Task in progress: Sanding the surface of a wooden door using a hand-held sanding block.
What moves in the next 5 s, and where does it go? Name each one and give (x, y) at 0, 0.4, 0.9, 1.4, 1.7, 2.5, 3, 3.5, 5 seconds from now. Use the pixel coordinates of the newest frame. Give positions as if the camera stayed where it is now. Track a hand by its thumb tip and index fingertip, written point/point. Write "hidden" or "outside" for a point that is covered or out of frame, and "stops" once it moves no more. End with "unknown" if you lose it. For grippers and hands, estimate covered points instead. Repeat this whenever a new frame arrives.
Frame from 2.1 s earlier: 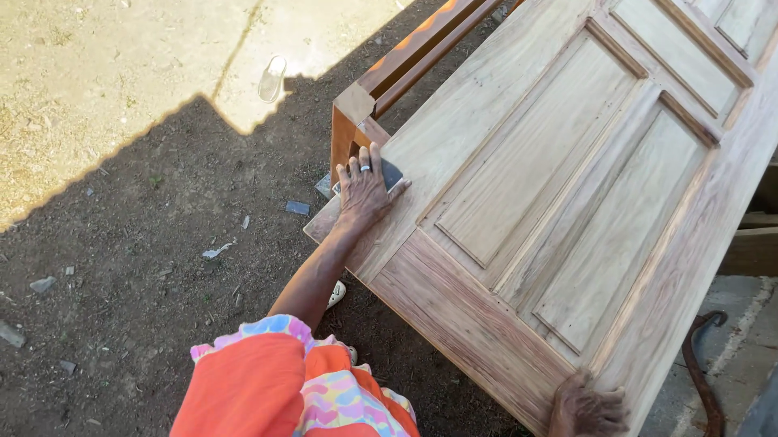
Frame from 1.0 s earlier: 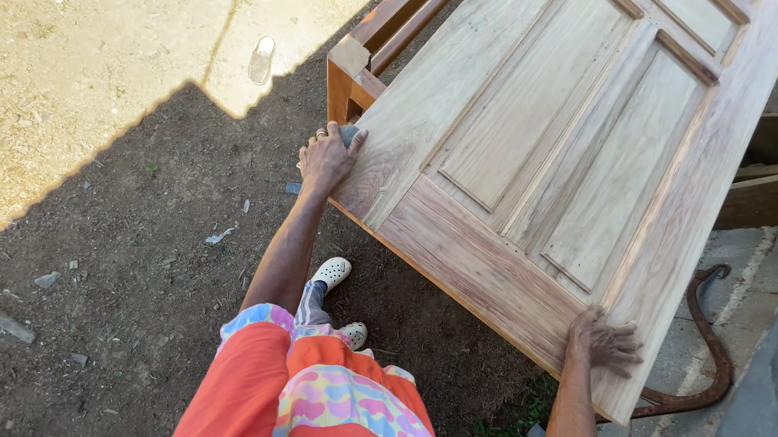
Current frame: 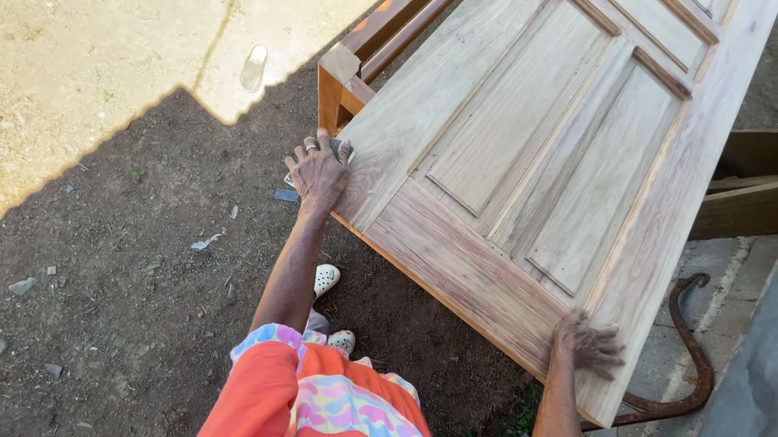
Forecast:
dark grey sanding block: (322, 161) (362, 216) (310, 183) (371, 222) (321, 190) (358, 208) (342, 151) (299, 229) (304, 254)
left hand: (351, 147)/(326, 138) (382, 203)/(350, 173) (322, 163)/(300, 160) (393, 209)/(361, 182) (336, 168)/(312, 167) (391, 195)/(368, 155) (356, 122)/(334, 113) (338, 214)/(309, 172) (343, 253)/(337, 208)
right hand: (583, 309)/(620, 331) (587, 308)/(624, 330) (587, 310)/(624, 331) (590, 318)/(629, 341) (584, 322)/(624, 341) (585, 324)/(624, 342) (574, 333)/(612, 349) (565, 331)/(609, 345) (507, 325)/(527, 326)

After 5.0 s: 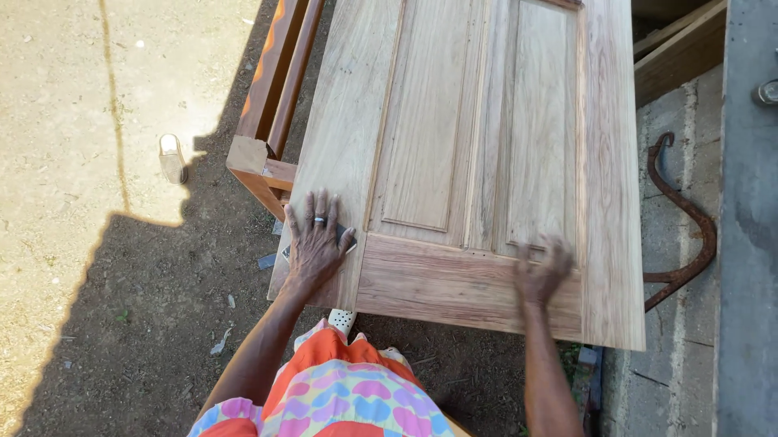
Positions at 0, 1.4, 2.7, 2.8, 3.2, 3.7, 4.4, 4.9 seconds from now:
dark grey sanding block: (321, 243) (323, 249) (317, 247) (317, 246) (319, 245) (310, 243) (303, 243) (303, 246)
left hand: (353, 230)/(334, 196) (354, 239)/(334, 202) (347, 236)/(329, 201) (348, 234)/(330, 199) (349, 233)/(331, 198) (342, 232)/(323, 195) stops
right hand: (521, 240)/(541, 236) (373, 225)/(373, 216) (507, 412)/(511, 418) (483, 423)/(492, 416) (400, 414)/(395, 401) (389, 417)/(383, 409) (415, 409)/(405, 412) (382, 429)/outside

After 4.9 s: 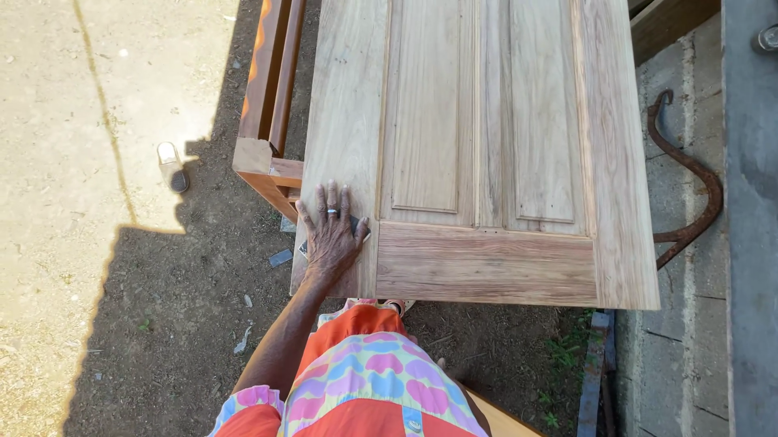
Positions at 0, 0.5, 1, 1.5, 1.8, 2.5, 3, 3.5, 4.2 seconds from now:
dark grey sanding block: (334, 238) (334, 233) (339, 232) (346, 235) (354, 234) (358, 237) (356, 259) (350, 270) (319, 200)
left hand: (365, 222)/(342, 188) (365, 220)/(341, 185) (369, 219)/(347, 184) (377, 227)/(350, 191) (384, 225)/(359, 191) (380, 226)/(352, 196) (369, 242)/(351, 220) (359, 271)/(342, 245) (339, 201)/(306, 172)
right hand: (432, 405)/(425, 417) (406, 376)/(399, 401) (442, 336)/(435, 345) (458, 227)/(480, 231) (461, 228)/(478, 229) (497, 233)/(500, 237) (626, 295)/(652, 300) (563, 235)/(600, 236) (552, 235)/(587, 234)

